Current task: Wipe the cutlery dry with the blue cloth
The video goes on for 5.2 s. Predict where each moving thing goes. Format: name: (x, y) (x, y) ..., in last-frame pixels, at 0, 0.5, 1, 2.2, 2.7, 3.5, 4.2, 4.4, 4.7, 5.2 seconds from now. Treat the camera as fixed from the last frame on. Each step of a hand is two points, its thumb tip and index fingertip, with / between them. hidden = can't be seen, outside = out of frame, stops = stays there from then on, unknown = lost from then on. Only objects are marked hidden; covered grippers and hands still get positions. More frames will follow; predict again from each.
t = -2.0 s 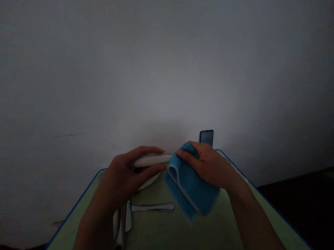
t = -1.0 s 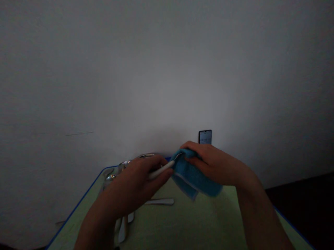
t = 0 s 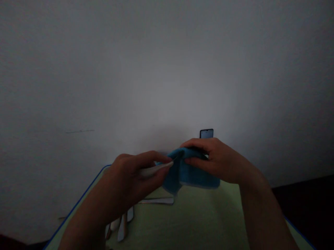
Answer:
blue cloth: (189, 171) (194, 170) (191, 167) (194, 170) (194, 170) (203, 188) (200, 180) (203, 186) stops
fork with white handle: (170, 164) (175, 158) (173, 157) (174, 164) (174, 164) (176, 169) (174, 165) stops
left hand: (168, 171)/(168, 163) (169, 169)/(175, 157) (170, 164)/(174, 155) (174, 169)/(171, 179) (172, 169)/(173, 171) (173, 173)/(176, 174) (170, 173)/(173, 176) (171, 171)/(172, 176) (170, 171)/(174, 170) (173, 170)/(172, 171)
right hand: (191, 159)/(177, 152) (188, 151)/(184, 148) (190, 155)/(183, 148) (184, 158)/(181, 157) (183, 155)/(180, 160) (179, 169)/(178, 173) (187, 164)/(186, 170) (184, 161)/(189, 170) (189, 162)/(190, 170) (185, 163)/(189, 169)

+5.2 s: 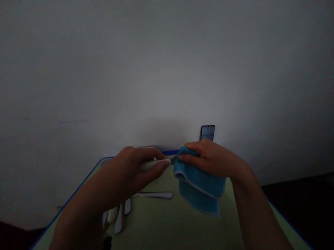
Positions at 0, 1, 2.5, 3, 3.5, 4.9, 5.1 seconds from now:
blue cloth: (199, 181) (187, 164) (187, 152) (185, 153) (186, 162) (187, 165) (189, 169)
fork with white handle: (168, 162) (165, 157) (161, 173) (166, 173) (170, 167) (165, 154) (166, 154)
left hand: (167, 166)/(167, 166) (168, 161)/(165, 174) (163, 153)/(165, 160) (161, 156)/(164, 158) (161, 152)/(163, 157) (163, 149)/(159, 153) (162, 146)/(159, 150)
right hand: (180, 159)/(185, 164) (177, 143)/(184, 149) (189, 131)/(194, 145) (184, 138)/(181, 147) (182, 144)/(175, 148) (176, 149)/(176, 149) (176, 158)/(170, 154)

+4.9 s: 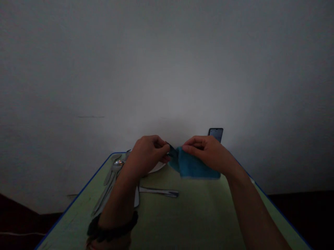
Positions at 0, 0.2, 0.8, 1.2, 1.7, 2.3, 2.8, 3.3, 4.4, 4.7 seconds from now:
blue cloth: (194, 164) (197, 168) (201, 178) (199, 178) (204, 185) (198, 180) (198, 176) (204, 182) (203, 182) (199, 182)
fork with white handle: (174, 152) (175, 153) (177, 166) (176, 157) (176, 165) (175, 160) (175, 156) (176, 157) stops
left hand: (173, 148)/(169, 151) (172, 145)/(168, 149) (178, 161)/(173, 169) (175, 150)/(169, 159) (178, 159)/(169, 175) (178, 151)/(172, 166) (178, 149)/(173, 160) (167, 148)/(166, 158) (170, 151)/(166, 163) (174, 153)/(172, 163)
right hand: (185, 148)/(184, 149) (184, 156)/(178, 153) (181, 165)/(184, 166) (180, 166)/(182, 166) (178, 168)/(181, 170) (182, 163)/(181, 167) (180, 157)/(182, 162) (185, 163)/(187, 167) (181, 165)/(184, 168) (180, 167)/(183, 169)

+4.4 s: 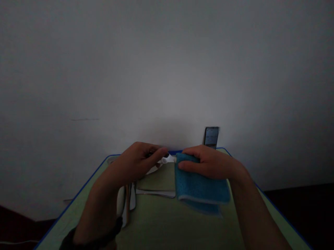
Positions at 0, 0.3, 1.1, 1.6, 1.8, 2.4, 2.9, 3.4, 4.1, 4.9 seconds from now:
blue cloth: (201, 183) (198, 183) (200, 184) (206, 183) (201, 168) (202, 179) (197, 181) (207, 182) (201, 187) (202, 187)
fork with white handle: (175, 160) (173, 159) (173, 163) (177, 158) (178, 149) (178, 159) (176, 160) (183, 162) (177, 167) (176, 163)
left hand: (167, 153)/(163, 165) (171, 154)/(169, 164) (176, 154)/(170, 168) (168, 151)/(163, 165) (162, 143)/(162, 163) (170, 161)/(172, 156) (174, 166)/(175, 166) (165, 166)/(167, 165) (179, 174)/(176, 180) (177, 168)/(176, 173)
right hand: (179, 166)/(182, 169) (178, 168)/(181, 170) (180, 167)/(182, 170) (187, 165)/(185, 167) (188, 160)/(184, 155) (182, 166)/(186, 168) (179, 167)/(182, 172) (189, 166)/(190, 169) (181, 172)/(184, 175) (182, 171)/(183, 174)

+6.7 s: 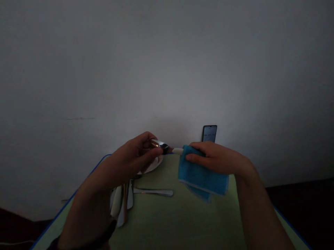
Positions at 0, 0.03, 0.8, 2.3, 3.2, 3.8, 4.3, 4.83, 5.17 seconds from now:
blue cloth: (202, 173) (201, 173) (193, 173) (202, 177) stops
left hand: (162, 151)/(158, 152) (162, 152)/(159, 153) (166, 141)/(168, 137) (174, 158)/(172, 164) (172, 157)/(173, 158) (175, 153)/(172, 155) (176, 154)/(172, 155) (176, 155)/(172, 156) (170, 153)/(166, 155)
right hand: (186, 158)/(186, 158) (185, 158)/(186, 158) (180, 154)/(179, 158) (182, 163)/(184, 166) (182, 164)/(183, 166) (181, 161)/(181, 162) (181, 160)/(182, 163) (181, 161)/(181, 163) (183, 159)/(184, 163)

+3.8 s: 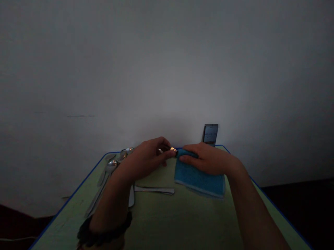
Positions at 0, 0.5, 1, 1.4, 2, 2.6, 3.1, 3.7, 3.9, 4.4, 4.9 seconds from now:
left hand: (175, 153)/(172, 154) (176, 153)/(172, 154) (176, 154)/(172, 155) (170, 152)/(166, 154) (171, 155)/(169, 156) (166, 149)/(164, 139) (166, 144)/(166, 142) (172, 144)/(171, 157) (167, 148)/(167, 154) (175, 158)/(170, 167) (178, 162)/(173, 172)
right hand: (181, 160)/(181, 161) (181, 159)/(182, 162) (181, 160)/(181, 162) (183, 158)/(184, 162) (179, 164)/(181, 165) (184, 151)/(185, 156) (183, 156)/(183, 159) (183, 159)/(187, 163) (185, 156)/(188, 161) (182, 159)/(185, 163) (180, 163)/(184, 165)

